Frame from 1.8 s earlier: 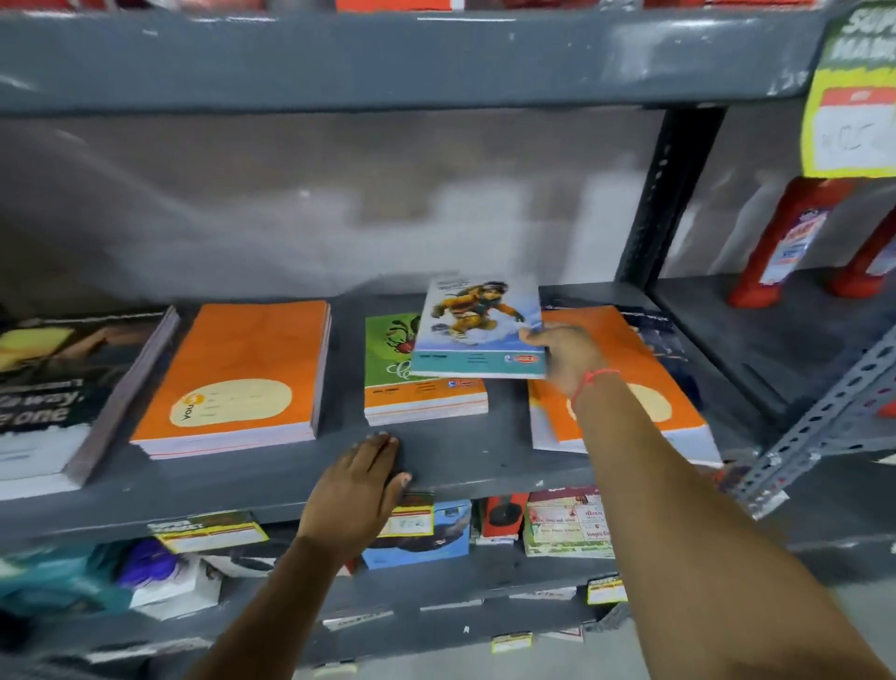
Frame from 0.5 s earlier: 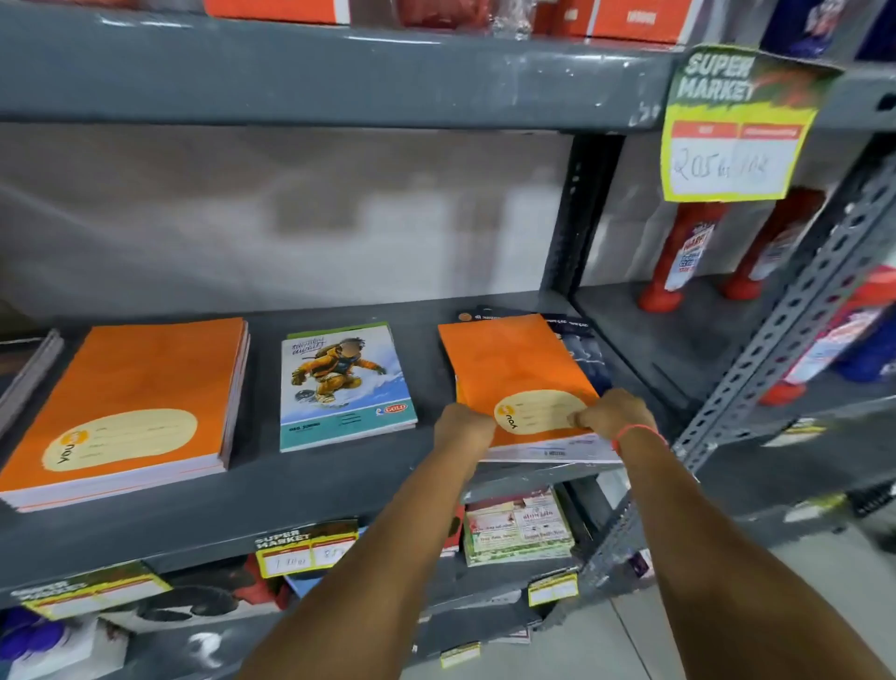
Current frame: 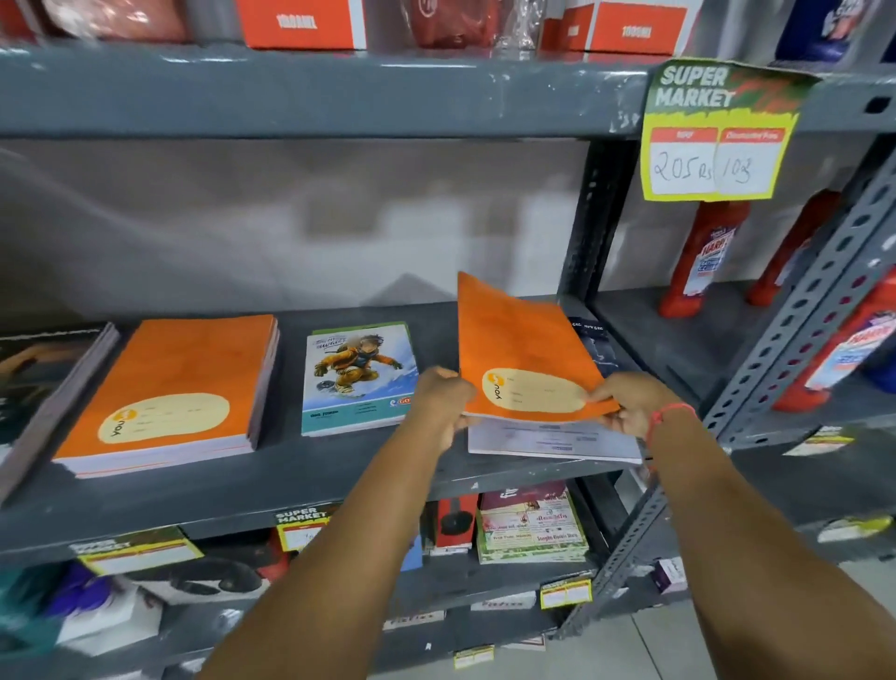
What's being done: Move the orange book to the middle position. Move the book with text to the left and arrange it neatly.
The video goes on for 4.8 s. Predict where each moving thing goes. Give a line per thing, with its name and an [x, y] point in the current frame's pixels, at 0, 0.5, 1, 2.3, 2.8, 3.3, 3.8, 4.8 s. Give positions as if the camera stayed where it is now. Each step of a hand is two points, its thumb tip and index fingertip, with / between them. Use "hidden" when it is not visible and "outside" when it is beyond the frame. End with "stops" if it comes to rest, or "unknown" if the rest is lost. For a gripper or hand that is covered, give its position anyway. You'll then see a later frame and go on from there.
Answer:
orange notebook: [524, 356] [176, 348] [146, 390] [167, 391] stops
'Present is a gift' book: [563, 437] [563, 437] [563, 437] [546, 370] [150, 347] outside outside outside
'Present is a gift' book: hidden hidden hidden [549, 415] [549, 415] [549, 415] [549, 415] [547, 376]
left hand: [474, 395]/[472, 384] [103, 419]/[91, 411] [44, 439]/[41, 424] [478, 397]/[477, 397] [128, 385]/[95, 371] outside outside [497, 413]/[493, 418]
right hand: [580, 403]/[585, 394] [241, 388]/[248, 378] [198, 397]/[250, 403] [584, 405]/[587, 403] [285, 350]/[287, 349] outside outside/[17, 411] [588, 419]/[599, 423]

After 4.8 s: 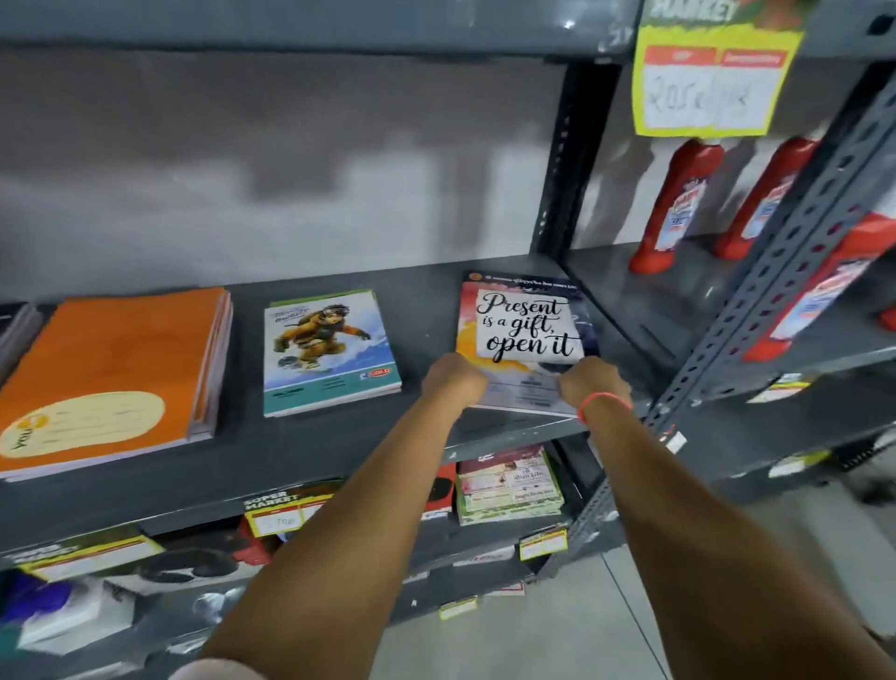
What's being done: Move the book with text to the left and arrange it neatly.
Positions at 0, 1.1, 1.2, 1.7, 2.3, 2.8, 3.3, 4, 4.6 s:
'Present is a gift' book: [525, 339] [437, 295] [356, 286] outside outside outside outside outside outside
left hand: [474, 380]/[470, 386] [357, 356]/[362, 343] [271, 360]/[257, 346] outside outside outside outside outside outside
right hand: [566, 381]/[577, 384] [504, 341]/[503, 326] [437, 330]/[434, 316] outside outside outside outside outside outside

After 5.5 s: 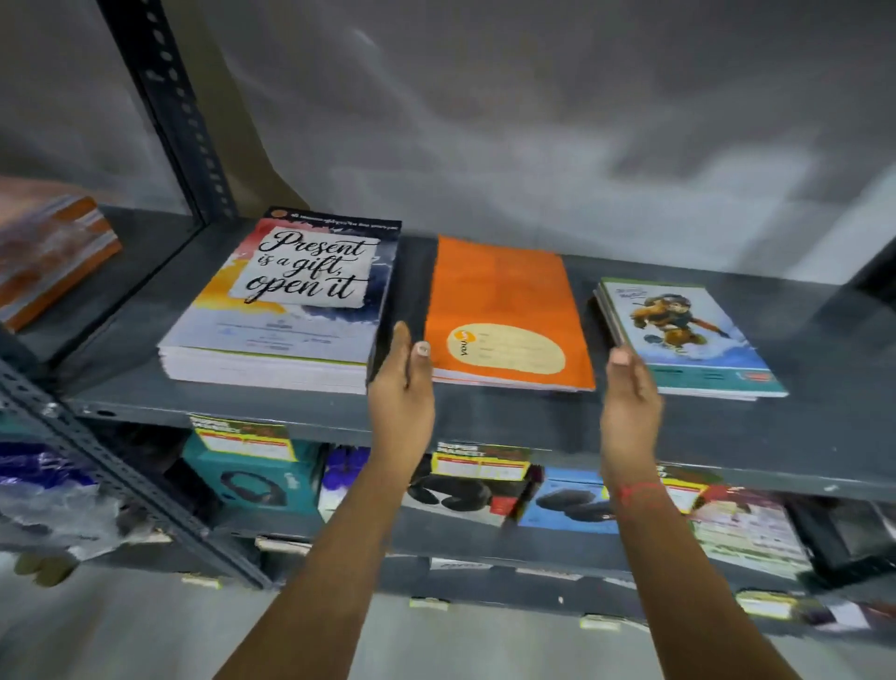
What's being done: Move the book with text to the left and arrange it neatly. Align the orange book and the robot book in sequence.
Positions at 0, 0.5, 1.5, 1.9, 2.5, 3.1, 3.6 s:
small book with robot cover: [686, 334] [686, 334] [686, 334] [686, 334] [686, 334] [664, 333] [661, 330]
left hand: [420, 342]/[401, 318] [452, 372]/[422, 332] [442, 349]/[425, 329] [440, 356]/[422, 338] [690, 382]/[653, 342] [662, 388]/[636, 351] [654, 382]/[629, 356]
right hand: [618, 349]/[611, 341] [568, 388]/[588, 339] [574, 366]/[588, 336] [578, 373]/[592, 344] [833, 374]/[822, 365] [768, 393]/[764, 356] [766, 391]/[761, 360]

